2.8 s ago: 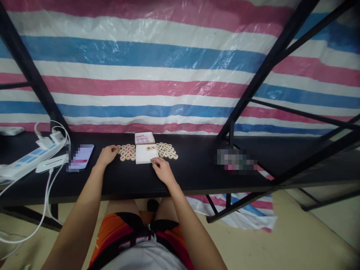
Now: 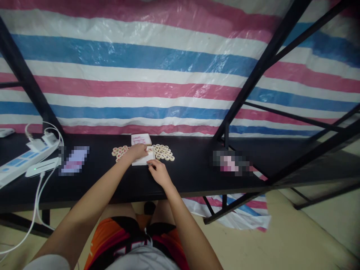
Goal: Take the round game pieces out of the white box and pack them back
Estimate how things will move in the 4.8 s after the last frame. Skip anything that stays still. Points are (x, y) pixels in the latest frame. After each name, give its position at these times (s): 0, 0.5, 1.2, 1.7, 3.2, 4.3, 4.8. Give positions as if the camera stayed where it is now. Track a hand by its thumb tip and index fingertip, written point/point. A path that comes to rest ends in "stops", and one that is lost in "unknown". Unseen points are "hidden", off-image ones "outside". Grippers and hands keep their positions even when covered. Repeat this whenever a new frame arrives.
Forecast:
round wooden piece with red marking: (146, 150) (129, 145) hidden hidden hidden hidden hidden
left hand: (146, 153)/(146, 152) (131, 147)/(132, 147) (115, 156)/(115, 157) (114, 157)/(115, 156) (118, 158)/(117, 157) unknown
right hand: (151, 165)/(145, 163) (150, 165)/(145, 163) (151, 166)/(145, 164) (151, 165)/(145, 164) (151, 165)/(146, 164) (142, 196)/(130, 192) unknown

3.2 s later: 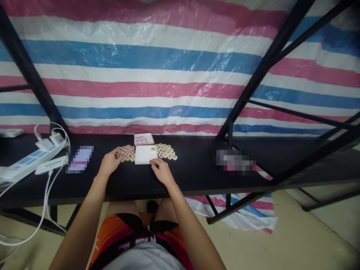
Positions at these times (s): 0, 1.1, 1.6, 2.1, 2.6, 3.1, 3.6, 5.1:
round wooden piece with red marking: (152, 149) (152, 149) (152, 149) (151, 149) (150, 148) (148, 150) (141, 160) (116, 159)
right hand: (153, 164)/(149, 163) (145, 193)/(134, 189) unknown

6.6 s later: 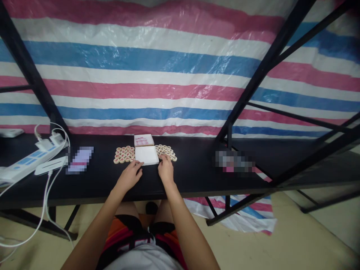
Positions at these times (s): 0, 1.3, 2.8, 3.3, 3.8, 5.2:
round wooden piece with black marking: hidden hidden hidden hidden (162, 157) (150, 160)
right hand: (163, 162)/(158, 157) (160, 161)/(160, 161) (156, 161)/(154, 157) (162, 162)/(162, 158) (162, 162)/(161, 159) (149, 162)/(149, 163)

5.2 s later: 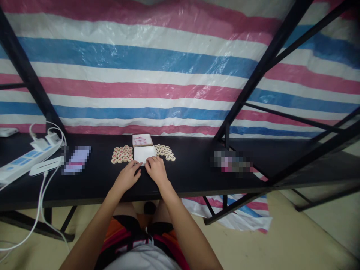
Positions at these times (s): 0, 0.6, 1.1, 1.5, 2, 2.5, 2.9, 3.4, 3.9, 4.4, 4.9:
round wooden piece with black marking: hidden hidden hidden (162, 157) (152, 156) stops
round wooden piece with black marking: hidden hidden hidden hidden hidden hidden hidden (170, 158) (148, 159) (143, 162) (143, 162)
right hand: (148, 162)/(147, 163) (162, 162)/(161, 156) (162, 162)/(161, 159) (164, 162)/(162, 158) (154, 158)/(150, 157) (149, 158)/(149, 159) (161, 157)/(160, 155) (166, 162)/(165, 156) (150, 160)/(147, 159) (145, 166)/(141, 162) (162, 161)/(158, 155)

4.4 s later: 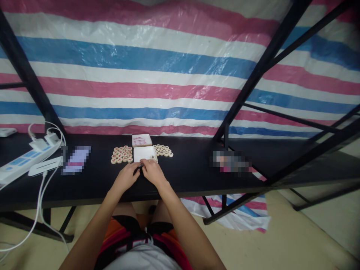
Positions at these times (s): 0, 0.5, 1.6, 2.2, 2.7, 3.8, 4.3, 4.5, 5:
round wooden piece with black marking: hidden hidden (159, 155) (157, 154) (144, 157) hidden hidden hidden hidden
right hand: (145, 166)/(140, 162) (162, 161)/(158, 155) (160, 161)/(157, 157) (158, 156)/(155, 155) (145, 161)/(141, 156) (149, 159)/(146, 156) (152, 157)/(149, 154) (153, 157)/(150, 154) (151, 159)/(148, 157)

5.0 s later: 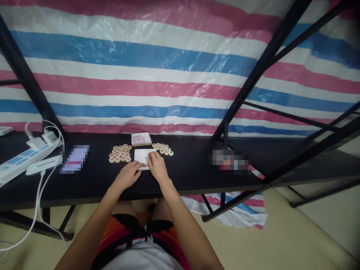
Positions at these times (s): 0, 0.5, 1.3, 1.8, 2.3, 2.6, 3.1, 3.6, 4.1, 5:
round wooden piece with black marking: hidden (164, 156) (151, 158) (151, 159) hidden hidden hidden hidden hidden hidden
left hand: (141, 170)/(145, 166) (139, 169)/(143, 166) (140, 168)/(142, 167) (140, 169)/(141, 169) (140, 170)/(144, 166) (140, 170)/(144, 167) (140, 169)/(142, 164) (141, 169)/(141, 170) (139, 169)/(140, 159) (140, 169)/(143, 166)
right hand: (150, 158)/(147, 156) (160, 154)/(159, 153) (150, 158)/(150, 161) (150, 159)/(150, 163) (152, 157)/(152, 160) (149, 159)/(151, 165) (165, 158)/(161, 155) (170, 158)/(170, 155) (158, 158)/(156, 156) (144, 160)/(145, 161)

